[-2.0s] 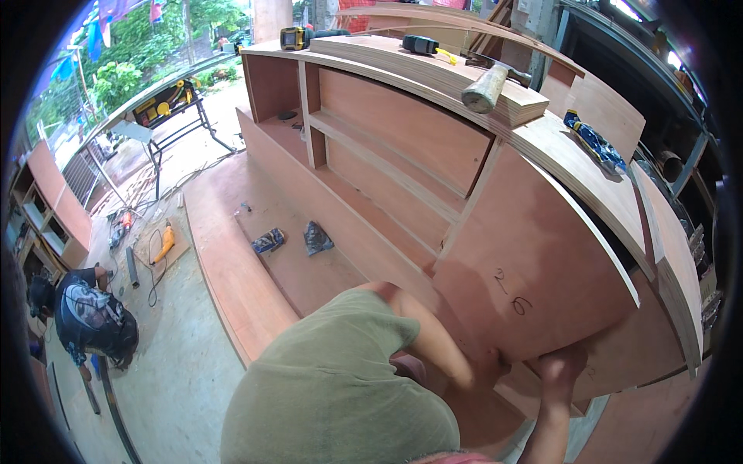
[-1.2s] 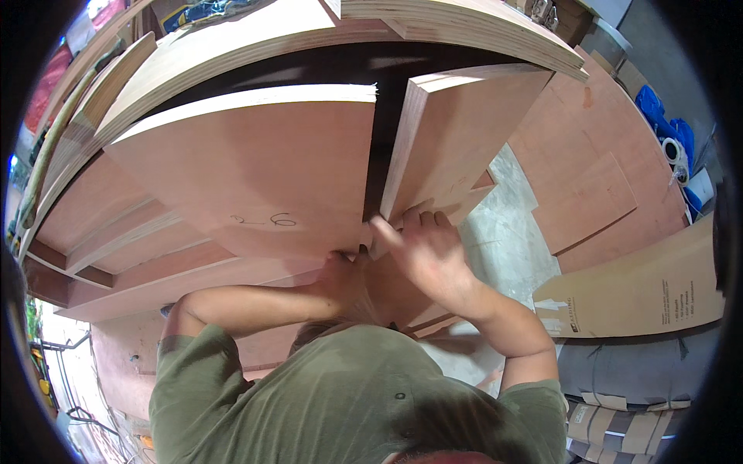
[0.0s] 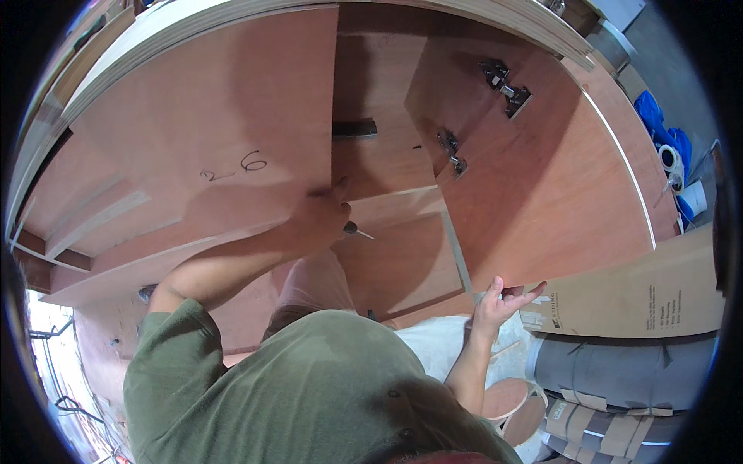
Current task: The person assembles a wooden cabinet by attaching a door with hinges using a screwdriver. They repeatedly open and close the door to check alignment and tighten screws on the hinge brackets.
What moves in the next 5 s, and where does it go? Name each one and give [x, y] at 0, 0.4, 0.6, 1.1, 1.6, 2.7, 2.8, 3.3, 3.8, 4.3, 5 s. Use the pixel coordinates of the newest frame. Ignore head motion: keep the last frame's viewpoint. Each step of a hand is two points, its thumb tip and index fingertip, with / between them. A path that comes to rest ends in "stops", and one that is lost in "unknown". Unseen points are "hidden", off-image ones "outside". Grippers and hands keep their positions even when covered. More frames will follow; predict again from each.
black and yellow screwdriver: [351, 229] [393, 189] [388, 166] [383, 164] [383, 165] [380, 148] [382, 148] [383, 148] [374, 151] stops
left hand: [339, 232]/[336, 213] [377, 203]/[370, 191] [372, 181]/[368, 173] [365, 175]/[362, 164] [364, 177]/[363, 165] [357, 155]/[347, 142] [357, 155]/[350, 143] [351, 159]/[349, 143] [351, 157]/[344, 148] [336, 153]/[339, 146] [341, 157]/[342, 147]
right hand: [500, 278]/[543, 282] [485, 283]/[513, 272] [479, 283]/[499, 269] [479, 283]/[488, 269] [477, 284]/[483, 269] [475, 282]/[479, 271] [474, 282]/[478, 272] [474, 282]/[477, 275] [468, 284]/[481, 268] [465, 279]/[483, 263] [468, 279]/[477, 266]

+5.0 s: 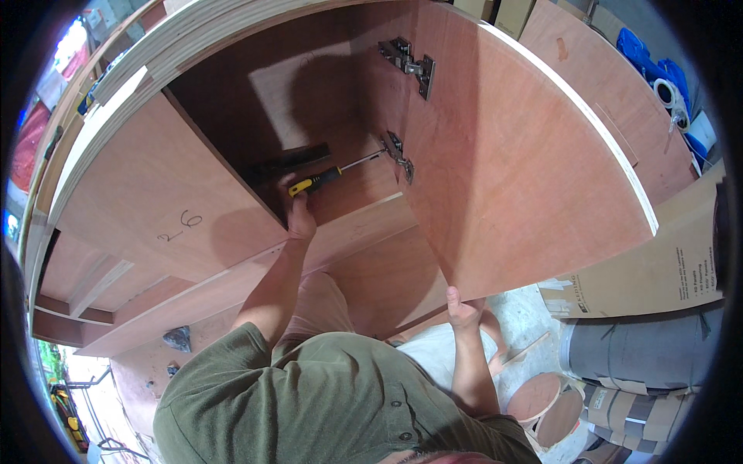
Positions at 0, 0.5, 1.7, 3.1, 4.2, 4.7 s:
plywood cabinet door marked 12: [519, 168] [517, 169] [429, 180] [324, 125] stops
black and yellow screwdriver: [331, 175] [333, 175] [329, 291] [387, 305] [442, 259] [450, 160]
left hand: [296, 187]/[297, 176] [304, 186]/[306, 184] [335, 299]/[331, 282] [383, 310]/[388, 302] [301, 299]/[288, 282] [216, 281]/[187, 280]
right hand: [450, 287]/[461, 270] [449, 287]/[459, 272] [397, 326]/[401, 300] [391, 317]/[383, 291] [437, 264]/[446, 241] [447, 172]/[455, 154]

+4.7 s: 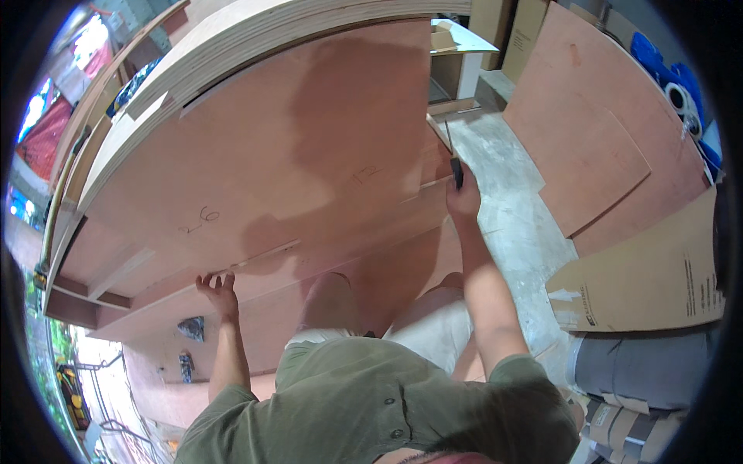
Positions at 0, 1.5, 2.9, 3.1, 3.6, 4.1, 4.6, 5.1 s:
black and yellow screwdriver: [456, 168] [452, 145] [450, 151] [445, 151] [430, 137] stops
left hand: [230, 275]/[203, 273] [228, 278]/[209, 269] [243, 279]/[228, 268] [270, 274]/[259, 258] [285, 256]/[276, 236] stops
right hand: [453, 180]/[461, 163] [434, 144]/[445, 132] [436, 147]/[445, 136] [433, 147]/[444, 138] [427, 151]/[434, 138] stops

